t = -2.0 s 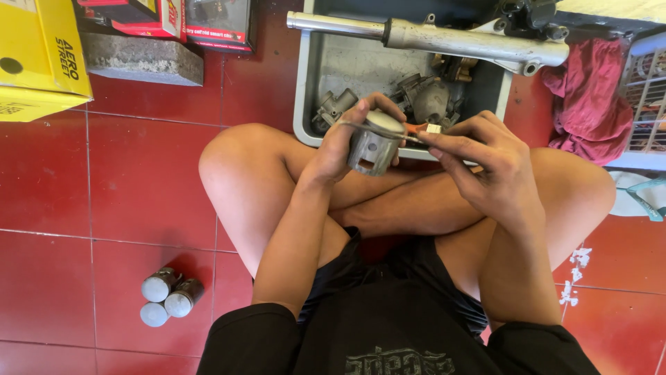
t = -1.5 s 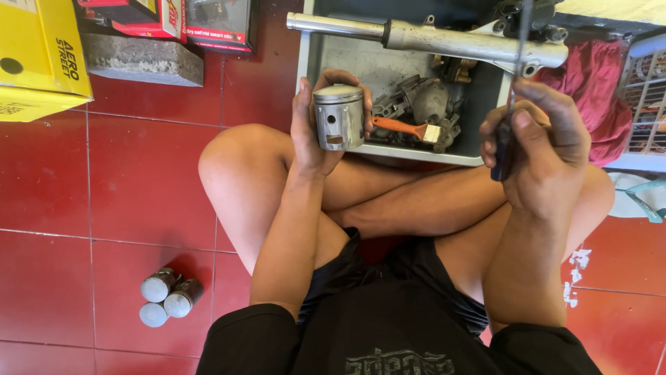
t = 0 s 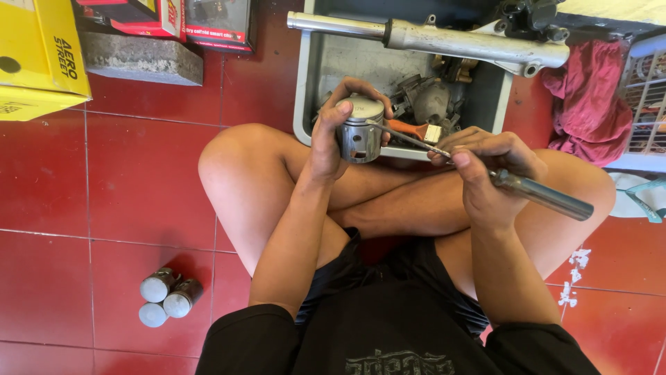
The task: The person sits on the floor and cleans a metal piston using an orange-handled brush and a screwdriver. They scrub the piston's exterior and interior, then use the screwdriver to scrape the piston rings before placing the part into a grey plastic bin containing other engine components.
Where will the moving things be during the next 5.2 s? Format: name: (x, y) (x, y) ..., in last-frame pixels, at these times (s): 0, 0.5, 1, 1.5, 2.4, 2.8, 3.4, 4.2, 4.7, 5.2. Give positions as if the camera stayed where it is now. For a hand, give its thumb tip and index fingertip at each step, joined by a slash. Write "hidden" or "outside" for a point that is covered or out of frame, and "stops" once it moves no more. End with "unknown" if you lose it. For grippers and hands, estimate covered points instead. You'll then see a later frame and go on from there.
silver metal piston: (360, 130) (372, 133) (384, 136) (387, 133) (390, 144) (387, 143) (385, 123) (394, 130) (393, 129) (389, 122)
long dark-handled screwdriver: (487, 175) (481, 181) (480, 187) (509, 186) (514, 198) (518, 185) (521, 186) (504, 200) (503, 195) (500, 203)
left hand: (346, 105)/(373, 95) (366, 113)/(387, 100) (379, 114)/(399, 106) (394, 124)/(402, 104) (386, 124)/(403, 117) (378, 118)/(400, 115) (382, 113)/(391, 82) (382, 109)/(402, 87) (386, 112)/(400, 90) (370, 103)/(395, 88)
right hand: (456, 153)/(464, 160) (426, 161)/(439, 159) (445, 157)/(432, 149) (437, 154)/(443, 148) (412, 150)/(421, 146) (411, 151)/(421, 144) (426, 139)/(437, 130) (407, 145)/(417, 139) (408, 143)/(416, 141) (404, 153)/(412, 149)

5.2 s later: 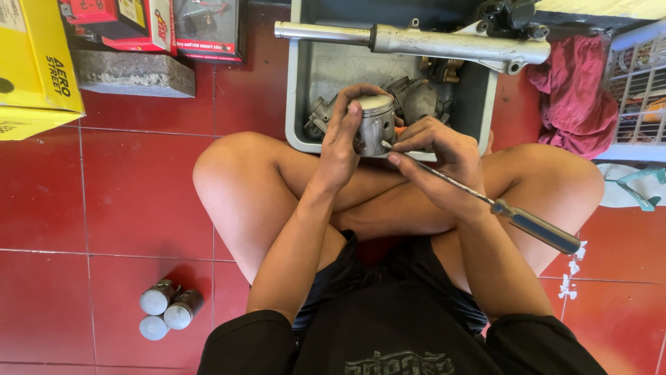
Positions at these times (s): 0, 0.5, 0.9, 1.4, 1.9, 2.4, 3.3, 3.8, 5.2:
silver metal piston: (374, 125) (382, 133) (382, 135) (367, 137) (365, 135) (363, 124) (349, 111) (346, 111) (360, 122)
long dark-handled screwdriver: (484, 199) (481, 196) (492, 191) (506, 193) (515, 183) (466, 84) (433, 121) (419, 113) (467, 116)
orange-handled brush: (405, 131) (405, 131) (405, 131) (405, 131) (405, 131) (405, 131) (391, 128) (387, 100) (468, 104)
left hand: (353, 107)/(377, 91) (371, 114)/(392, 103) (378, 121)/(393, 99) (353, 120)/(383, 89) (353, 118)/(377, 89) (361, 136)/(361, 79) (338, 121)/(329, 68) (332, 101)/(335, 68) (370, 119)/(361, 87)
right hand: (389, 154)/(397, 150) (390, 152)/(397, 147) (393, 156)/(400, 152) (404, 152)/(414, 148) (407, 154)/(418, 168) (442, 103)/(443, 98) (394, 140)/(402, 125) (403, 119)/(406, 106) (428, 107)/(438, 102)

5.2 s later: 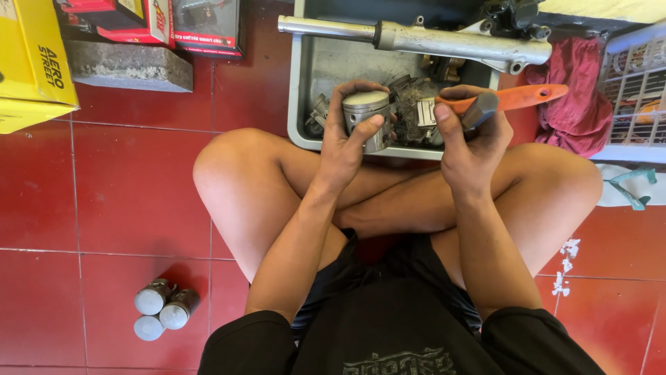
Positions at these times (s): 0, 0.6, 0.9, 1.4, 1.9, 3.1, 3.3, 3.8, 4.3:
silver metal piston: (367, 120) (378, 124) (374, 117) (360, 124) (360, 116) (319, 98) (343, 102) (380, 110) (315, 87)
long dark-handled screwdriver: (477, 115) (422, 139) (408, 156) (479, 115) (385, 161) (447, 139) (437, 160) (409, 153) (497, 141)
orange-handled brush: (484, 102) (458, 119) (425, 131) (485, 96) (396, 134) (422, 120) (405, 129) (423, 124) (349, 114)
left hand: (378, 117)/(369, 85) (358, 105)/(383, 91) (353, 103)/(378, 93) (339, 95)/(355, 81) (340, 93)/(356, 100) (282, 82)/(317, 71) (311, 87)/(337, 73) (357, 85)/(377, 87) (298, 72)/(310, 68)
right hand: (437, 106)/(446, 101) (396, 121)/(409, 108) (380, 135)/(392, 122) (423, 107)/(438, 112) (357, 144)/(377, 144) (409, 116)/(419, 112) (387, 130)/(403, 124) (387, 112)/(404, 111) (489, 86)/(482, 84)

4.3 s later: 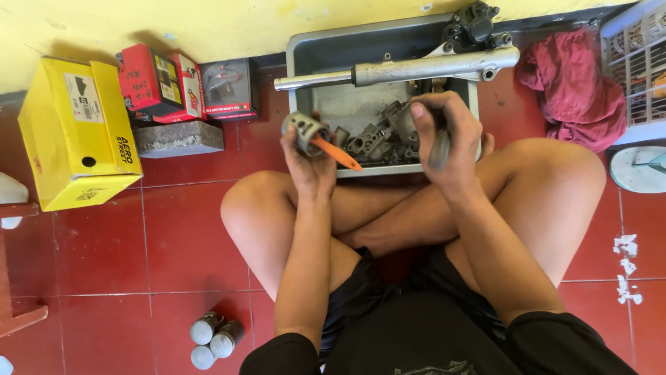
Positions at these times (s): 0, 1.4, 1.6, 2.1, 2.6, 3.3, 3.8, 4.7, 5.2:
silver metal piston: (304, 133) (337, 142) (323, 142) (306, 144) (331, 148) (343, 150) (345, 151) (239, 236) (192, 334)
long dark-handled screwdriver: (439, 148) (372, 175) (369, 178) (393, 158) (418, 121) (423, 157) (406, 153) (299, 235) (245, 308)
orange-handled brush: (331, 149) (363, 161) (345, 161) (359, 162) (349, 140) (354, 141) (361, 132) (271, 221) (217, 302)
left hand: (287, 125)/(298, 119) (328, 128)/(319, 116) (303, 126)/(303, 121) (278, 130)/(284, 125) (314, 132)/(326, 110) (321, 131)/(338, 123) (324, 132)/(337, 103) (208, 263)/(202, 237) (190, 337)/(158, 347)
right hand: (418, 107)/(414, 106) (355, 166)/(360, 146) (352, 174)/(355, 161) (378, 174)/(377, 163) (401, 121)/(394, 113) (409, 150)/(411, 160) (393, 135)/(383, 121) (294, 255)/(275, 228) (223, 314)/(225, 308)

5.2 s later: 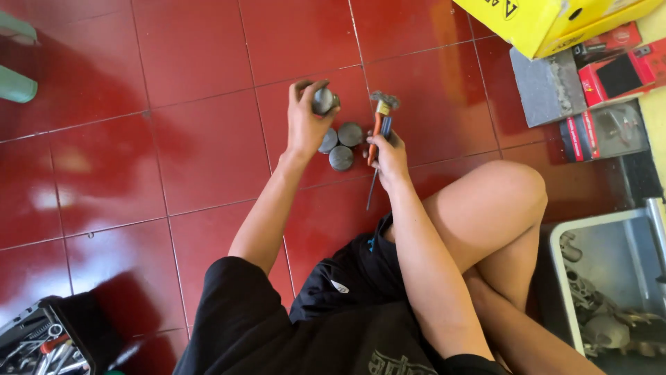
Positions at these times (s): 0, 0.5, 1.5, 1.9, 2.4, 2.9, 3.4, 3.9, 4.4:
silver metal piston: (324, 101) (329, 124) (330, 133) (335, 128) (318, 130) (311, 100) stops
long dark-handled screwdriver: (379, 158) (369, 159) (362, 161) (400, 165) (402, 165) outside outside outside outside
orange-handled brush: (378, 125) (365, 140) (359, 150) (404, 139) (411, 138) outside outside outside outside
small grey metal carburetor: (569, 248) (569, 248) (569, 248) (569, 248) (569, 248) (569, 248) (589, 208) (632, 230) outside
left hand: (338, 111)/(325, 81) (342, 135)/(338, 111) (337, 132)/(334, 117) (365, 152)/(346, 118) (350, 151)/(331, 124) (467, 110)/(453, 72) (599, 242)/(598, 211) (627, 244)/(657, 237) outside
right hand: (368, 137)/(371, 134) (330, 174)/(360, 139) (334, 184)/(360, 148) (385, 146)/(397, 141) (406, 138)/(405, 138) outside outside outside outside

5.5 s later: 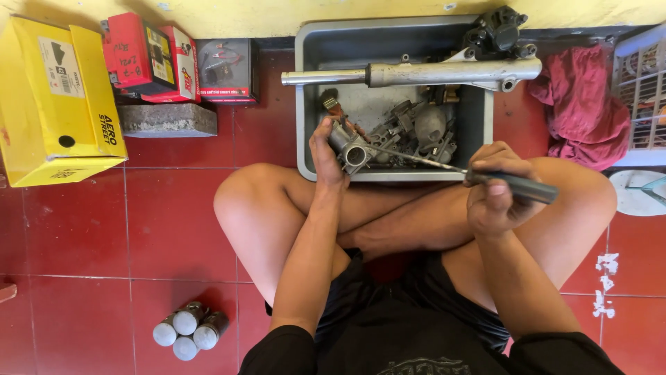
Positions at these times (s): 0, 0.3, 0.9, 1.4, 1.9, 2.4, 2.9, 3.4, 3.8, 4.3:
long dark-handled screwdriver: (463, 172) (445, 147) (360, 155) (448, 151) (425, 196) (445, 177) (440, 169) (463, 166) (440, 168) (449, 176)
orange-handled brush: (343, 118) (343, 118) (341, 120) (397, 119) (385, 170) (406, 151) (403, 131) (430, 124) (400, 133) (401, 138)
small grey metal carburetor: (349, 147) (308, 140) (294, 146) (307, 142) (350, 146) (351, 135) (367, 136) (356, 129) (373, 140) (377, 150)
left hand: (328, 119)/(346, 125) (265, 127)/(298, 114) (254, 136)/(289, 115) (270, 131)/(300, 115) (336, 127)/(343, 117) (351, 119)/(354, 120) (387, 129)/(372, 106) (338, 110)/(342, 101) (352, 120)/(369, 107) (356, 127)/(374, 139)
right hand: (495, 180)/(480, 167) (430, 159)/(436, 137) (366, 161)/(358, 147) (426, 128)/(428, 111) (409, 170)/(400, 159) (420, 169)/(418, 150) (423, 145)/(417, 128) (444, 135)/(441, 121) (417, 147)/(412, 134) (420, 150)/(415, 139)

